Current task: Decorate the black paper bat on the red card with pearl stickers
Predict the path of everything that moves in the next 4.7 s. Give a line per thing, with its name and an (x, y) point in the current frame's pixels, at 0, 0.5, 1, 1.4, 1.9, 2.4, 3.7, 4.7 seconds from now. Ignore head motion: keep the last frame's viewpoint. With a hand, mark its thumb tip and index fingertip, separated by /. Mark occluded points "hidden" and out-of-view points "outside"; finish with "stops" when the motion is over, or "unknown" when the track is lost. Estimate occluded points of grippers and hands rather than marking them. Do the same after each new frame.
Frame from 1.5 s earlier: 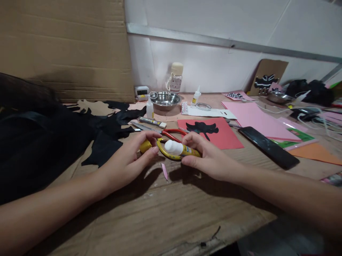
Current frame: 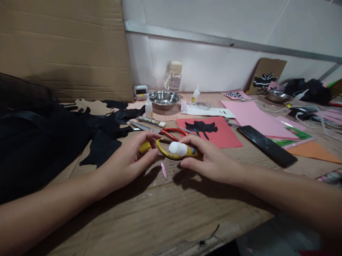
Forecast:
yellow glue stick: (184, 150) (180, 151) (181, 154) (180, 153) (181, 156) (182, 156) (182, 159) (180, 156)
yellow glue stick cap: (145, 147) (145, 143) (147, 147) (150, 142) (155, 142) (157, 147) (158, 150) (159, 150)
left hand: (160, 150)/(161, 140) (151, 146)/(159, 137) (160, 154)/(158, 148) (156, 146)/(163, 137) (160, 146)/(159, 138) (163, 151)/(160, 144) (163, 153)/(162, 146) (163, 154)/(162, 147)
right hand: (176, 163)/(175, 150) (175, 165)/(181, 152) (176, 167)/(181, 151) (176, 163)/(178, 150) (176, 172)/(180, 151) (175, 167)/(180, 153) (174, 171)/(176, 156) (181, 158)/(179, 161)

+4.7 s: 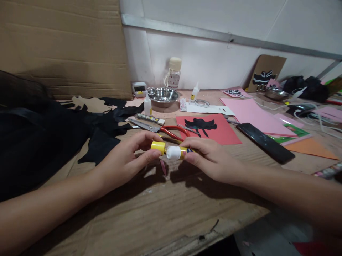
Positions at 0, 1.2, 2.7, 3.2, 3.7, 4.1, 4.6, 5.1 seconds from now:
yellow glue stick: (180, 153) hidden (176, 108) stops
yellow glue stick cap: (158, 147) (167, 168) (177, 99) stops
left hand: (162, 151)/(162, 144) (175, 194)/(165, 172) (156, 160)/(163, 161) (157, 163)/(162, 165) (157, 165)/(163, 167) (157, 165)/(163, 168) (158, 165)/(165, 166) (168, 165)/(169, 157)
right hand: (181, 154)/(179, 158) (176, 187)/(152, 176) (172, 107)/(173, 93) (176, 153)/(175, 154) (166, 175)/(166, 174) (165, 173)/(164, 170) (165, 172)/(163, 174) (159, 151)/(165, 154)

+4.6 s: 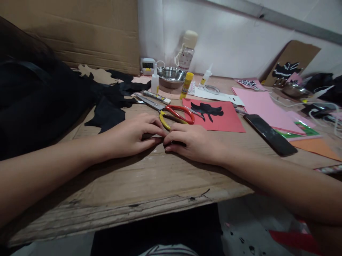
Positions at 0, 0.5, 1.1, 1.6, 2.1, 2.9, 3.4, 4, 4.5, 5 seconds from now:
small pink and black paper strip: hidden hidden (164, 120) (158, 116) (147, 96) (131, 72) (131, 75) stops
scissors with red and yellow handles: (165, 110) (165, 110) (165, 110) (166, 111) (192, 104) (183, 126) stops
left hand: (160, 138)/(167, 141) (170, 137)/(172, 131) (169, 125)/(166, 131) (165, 116)/(157, 124) (152, 92)/(147, 103) (136, 71)/(132, 91) (138, 72)/(131, 94) (138, 76)/(133, 95) (139, 74)/(134, 94) (139, 71)/(131, 95)
right hand: (166, 146)/(164, 148) (164, 119)/(169, 126) (173, 116)/(168, 111) (179, 124)/(172, 110) (175, 123)/(176, 105) (168, 148)/(169, 126) (169, 147)/(169, 126) (168, 147)/(169, 128) (170, 144)/(170, 128) (166, 146)/(173, 129)

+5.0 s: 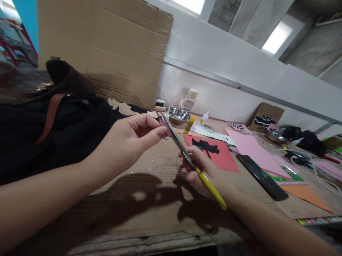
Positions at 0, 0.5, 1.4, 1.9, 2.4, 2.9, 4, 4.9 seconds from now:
small pink and black paper strip: (165, 127) (164, 126) (164, 126) (163, 127) (175, 180) (162, 164) hidden hidden
scissors with red and yellow handles: (190, 161) (190, 160) (189, 160) (154, 155) (121, 147) stops
red card with black paper bat: (211, 153) (211, 153) (211, 153) (211, 153) (211, 153) (211, 153) (182, 191) (185, 184)
slim metal craft tool: hidden hidden hidden (200, 147) (200, 147) (188, 138) (182, 136) (182, 136)
left hand: (173, 128)/(162, 137) (173, 128)/(162, 137) (170, 127)/(161, 136) (167, 127)/(163, 132) (175, 180)/(179, 182) (159, 167)/(153, 172) (166, 162)/(159, 164) (161, 158)/(158, 156)
right hand: (178, 177)/(181, 162) (178, 178)/(179, 160) (175, 177)/(180, 159) (157, 168)/(151, 149) (204, 151)/(198, 143) (190, 140)/(190, 143) (182, 183)/(177, 163) (203, 175)/(196, 176)

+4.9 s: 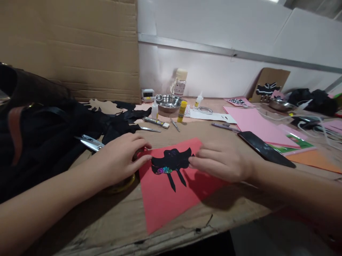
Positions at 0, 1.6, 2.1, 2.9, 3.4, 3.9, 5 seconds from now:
red card with black paper bat: (177, 180) (174, 171) stops
right hand: (197, 166)/(190, 168) (196, 184)/(197, 186) (196, 180)/(193, 182) (196, 180)/(196, 183) (196, 182)/(195, 183) (195, 180)/(196, 182) (195, 180)/(198, 184)

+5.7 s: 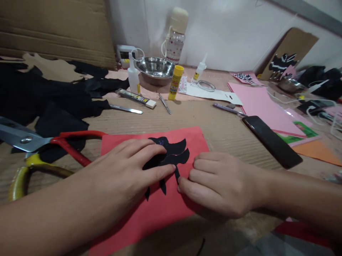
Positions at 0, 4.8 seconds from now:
small pink and black paper strip: (177, 174) (188, 152)
left hand: (139, 173)/(174, 169) (164, 220)/(175, 171)
right hand: (188, 188)/(187, 190) (196, 155)/(193, 160)

